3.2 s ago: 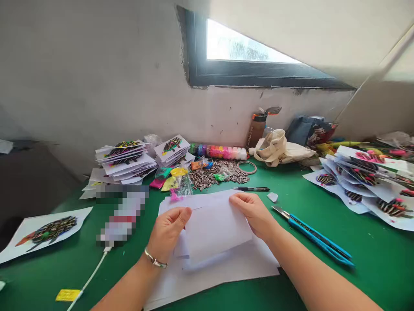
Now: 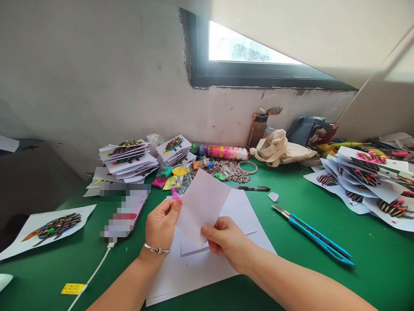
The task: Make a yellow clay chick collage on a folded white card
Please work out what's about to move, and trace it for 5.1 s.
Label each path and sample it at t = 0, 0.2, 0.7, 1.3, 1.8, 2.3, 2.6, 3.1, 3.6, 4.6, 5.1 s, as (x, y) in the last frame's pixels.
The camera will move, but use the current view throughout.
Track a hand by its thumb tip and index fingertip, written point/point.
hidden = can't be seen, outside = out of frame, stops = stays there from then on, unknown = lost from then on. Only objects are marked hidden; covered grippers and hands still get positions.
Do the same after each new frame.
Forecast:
folded white paper sheet: (215, 230) (215, 230) (215, 230) (215, 230) (215, 230) (215, 230) (215, 230) (214, 233) (223, 240) stops
left hand: (182, 201)/(182, 207) (180, 199)/(180, 204) (184, 200)/(183, 207) (184, 202)/(184, 208) (186, 203)/(186, 210) (183, 202)/(182, 206) (184, 201)/(184, 207) (187, 203)/(186, 208) (186, 201)/(185, 207) (193, 214)/(190, 195) (188, 213)/(195, 209)
right hand: (201, 228)/(205, 241) (195, 235)/(198, 249) (205, 220)/(208, 235) (216, 207)/(223, 225) (227, 199)/(237, 212) (222, 203)/(221, 222) (213, 212)/(215, 222) (199, 234)/(199, 245) (196, 241)/(200, 261) (226, 198)/(233, 209) (232, 202)/(230, 202)

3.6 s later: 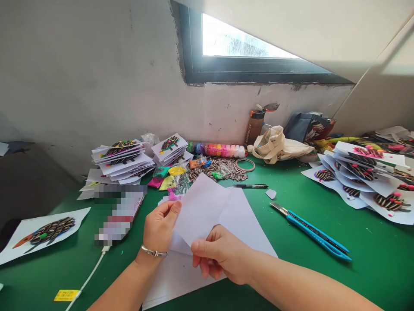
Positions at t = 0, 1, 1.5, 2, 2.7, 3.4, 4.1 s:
folded white card: (201, 210) (202, 212) (205, 201) (207, 204) (210, 210) (215, 221) (218, 217)
blue utility knife: (310, 232) (310, 232) (310, 232) (310, 232) (285, 210) (266, 194) (284, 231)
left hand: (182, 202)/(181, 208) (188, 215)/(185, 195) (184, 214)/(191, 210) (192, 219)/(199, 215) (198, 227)/(208, 224) (210, 244)/(216, 243) (220, 259)/(227, 232)
right hand: (192, 243)/(196, 263) (223, 197)/(230, 208) (229, 201)/(228, 201) (236, 209)/(228, 199) (238, 209)/(229, 203) (253, 189)/(247, 184) (280, 228)/(269, 214)

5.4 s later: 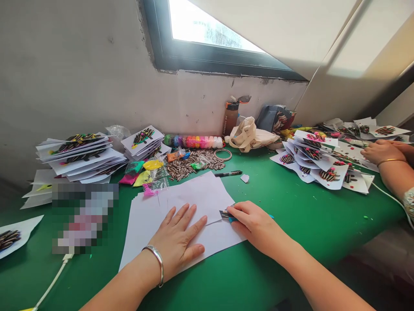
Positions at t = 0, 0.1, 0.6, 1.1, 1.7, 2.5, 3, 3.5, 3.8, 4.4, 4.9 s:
blue utility knife: (245, 219) (245, 218) (247, 218) (247, 216) (248, 214) (245, 215) (244, 213) (243, 213) (244, 215) (250, 205) (238, 195)
right hand: (238, 221)/(227, 211) (238, 222)/(227, 212) (245, 221)/(233, 211) (245, 218)/(236, 210) (245, 215)/(236, 207) (241, 215)/(232, 208) (238, 213)/(230, 206) (238, 215)/(227, 208) (236, 216)/(226, 208) (243, 206)/(236, 199) (230, 195)/(225, 191)

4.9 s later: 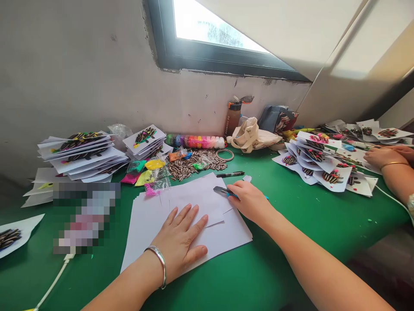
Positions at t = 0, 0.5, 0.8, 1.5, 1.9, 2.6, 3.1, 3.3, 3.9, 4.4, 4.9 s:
blue utility knife: (241, 196) (237, 201) (237, 201) (233, 204) (233, 204) (235, 202) (244, 218) (247, 223) (247, 227) (247, 232) (241, 238)
right hand: (233, 196)/(227, 192) (228, 199)/(220, 191) (230, 202)/(220, 192) (225, 207)/(215, 201) (226, 206)/(216, 200) (229, 205)/(220, 198) (237, 220)/(226, 212) (239, 228)/(227, 219) (241, 232)/(229, 225) (240, 236)/(228, 227) (233, 239)/(225, 236)

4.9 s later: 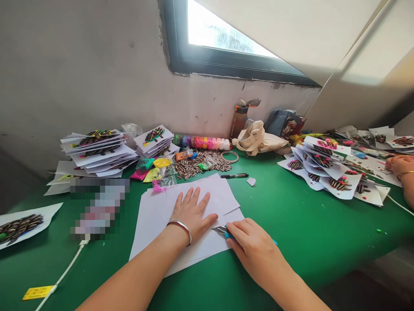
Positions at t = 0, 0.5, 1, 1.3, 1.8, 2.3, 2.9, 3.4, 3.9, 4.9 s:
blue utility knife: (243, 237) (237, 241) (228, 242) (225, 243) (233, 245) (222, 243) (216, 243) (210, 241) (202, 259) (280, 202)
right hand: (236, 237)/(228, 234) (226, 241)/(219, 238) (219, 243)/(212, 241) (214, 246)/(208, 246) (226, 245)/(218, 238) (210, 242)/(206, 242) (203, 245)/(199, 242) (197, 247)/(191, 244) (199, 272)/(191, 271) (210, 204)/(209, 199)

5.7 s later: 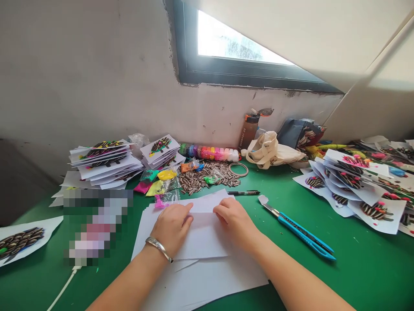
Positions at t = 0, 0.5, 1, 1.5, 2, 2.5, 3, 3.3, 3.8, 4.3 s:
folded white card: (202, 226) (213, 231) (207, 238) (208, 238) (208, 238) (208, 238) (208, 238) (208, 238) (206, 234) (206, 232)
black pen: (244, 193) (244, 193) (244, 193) (242, 194) (244, 182) (217, 232) (226, 214) (226, 211) (230, 203) (232, 200)
left hand: (188, 216)/(194, 206) (194, 213)/(195, 214) (194, 222)/(197, 217) (207, 248)/(211, 231) (210, 239)/(212, 230) (201, 214)/(200, 218) (201, 218)/(203, 215) (193, 242)/(196, 234) (192, 251)/(197, 234) (193, 259)/(196, 230)
right hand: (221, 213)/(214, 216) (224, 203)/(223, 206) (220, 213)/(219, 217) (248, 195)/(240, 187) (249, 188)/(245, 187) (221, 221)/(212, 227) (213, 211)/(210, 221) (214, 208)/(214, 217) (219, 200)/(218, 206) (224, 196)/(220, 202)

